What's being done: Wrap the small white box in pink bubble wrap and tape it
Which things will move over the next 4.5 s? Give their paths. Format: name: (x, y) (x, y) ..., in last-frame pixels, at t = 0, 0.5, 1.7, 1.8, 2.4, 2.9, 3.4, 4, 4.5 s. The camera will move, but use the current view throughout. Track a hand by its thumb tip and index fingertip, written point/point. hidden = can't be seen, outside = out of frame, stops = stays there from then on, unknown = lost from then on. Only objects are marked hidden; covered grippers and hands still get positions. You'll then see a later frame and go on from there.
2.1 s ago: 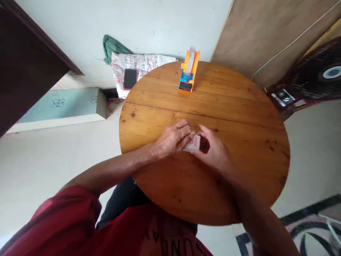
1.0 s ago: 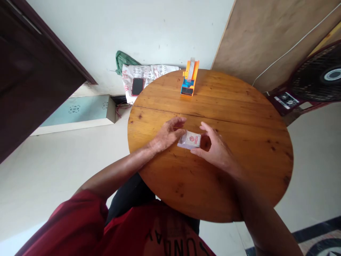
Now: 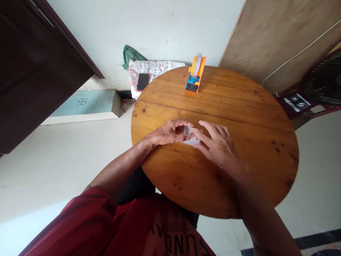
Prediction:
left hand: (191, 140)/(192, 129) (189, 140)/(194, 125) (192, 136)/(193, 125) (193, 137)/(193, 126) (192, 137)/(194, 125) (190, 128)/(189, 122) (183, 114)/(180, 120) (181, 111)/(180, 118) (184, 110)/(181, 118)
right hand: (196, 142)/(191, 134) (216, 130)/(215, 130) (198, 136)/(193, 133) (198, 137)/(194, 133) (198, 139)/(193, 133) (227, 125)/(223, 122) (251, 178)/(263, 170) (249, 176)/(260, 167) (250, 176)/(258, 168)

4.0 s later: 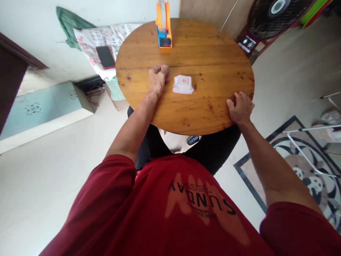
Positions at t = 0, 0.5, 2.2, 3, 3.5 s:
left hand: (166, 65)/(168, 72) (169, 62)/(169, 72) (227, 55)/(225, 47) (226, 57)/(229, 41) (226, 57)/(230, 40)

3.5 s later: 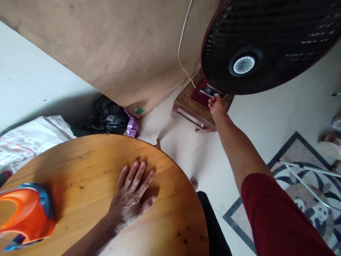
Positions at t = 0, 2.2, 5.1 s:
left hand: (156, 194)/(154, 171) (156, 194)/(154, 171) outside

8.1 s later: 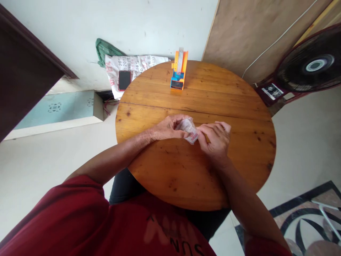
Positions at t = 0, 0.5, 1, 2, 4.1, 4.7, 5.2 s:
small white box: (189, 131) (193, 138) (179, 143) stops
pink bubble wrap: (188, 129) (194, 134) (192, 137) (183, 137) (178, 140) (178, 140) (180, 135)
left hand: (189, 136)/(192, 125) (186, 147)/(198, 121) (190, 138)/(200, 118) (192, 134)/(190, 121) (176, 120)/(175, 122) (175, 122)/(173, 125) unknown
right hand: (198, 131)/(196, 132) (214, 120)/(211, 124) (222, 115)/(220, 120) (190, 125)/(197, 130) (209, 138)/(208, 141) (209, 138)/(208, 143) (207, 135)/(204, 141)

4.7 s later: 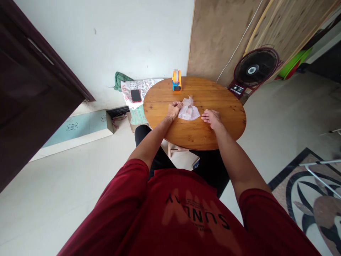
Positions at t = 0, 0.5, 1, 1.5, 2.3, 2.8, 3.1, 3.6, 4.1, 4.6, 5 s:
small white box: (188, 112) (188, 112) (188, 112) (188, 112) (188, 112) (189, 108) (188, 112) (188, 113) (189, 112) (206, 108) (219, 115)
pink bubble wrap: (188, 110) (188, 110) (188, 109) (189, 105) (189, 103) (187, 104) (186, 110) (186, 110) (187, 112) (187, 112) (182, 112)
right hand: (205, 110)/(205, 113) (203, 107)/(202, 112) (195, 106)/(197, 106) (202, 105)/(202, 109) (189, 105)/(192, 109) (193, 115)/(193, 119) (192, 114)/(191, 110) (194, 121)/(192, 109) (192, 117)/(191, 106) (205, 112)/(205, 108) (211, 108)/(212, 102)

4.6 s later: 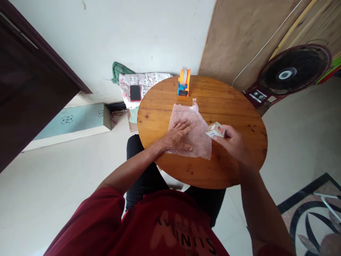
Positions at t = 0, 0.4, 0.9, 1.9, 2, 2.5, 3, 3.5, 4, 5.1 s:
small white box: (216, 131) (232, 140) stops
pink bubble wrap: (190, 131) (184, 129) (183, 130) (188, 132) (189, 132) (188, 132) (190, 131) (188, 132) stops
left hand: (192, 150)/(194, 125) (189, 149)/(194, 133) (190, 147)/(191, 133) (181, 149)/(182, 133) (186, 141)/(187, 130) (201, 136)/(201, 124) (197, 138)/(202, 124) (195, 135)/(194, 120) (187, 127)/(185, 117) (199, 154)/(200, 135)
right hand: (213, 137)/(214, 128) (224, 137)/(226, 126) (178, 126)/(177, 127) (199, 131)/(204, 123) (199, 131)/(204, 123) (204, 133)/(205, 125) (195, 119)/(192, 117) (199, 120)/(200, 114) (196, 121)/(198, 114) (201, 121)/(201, 112)

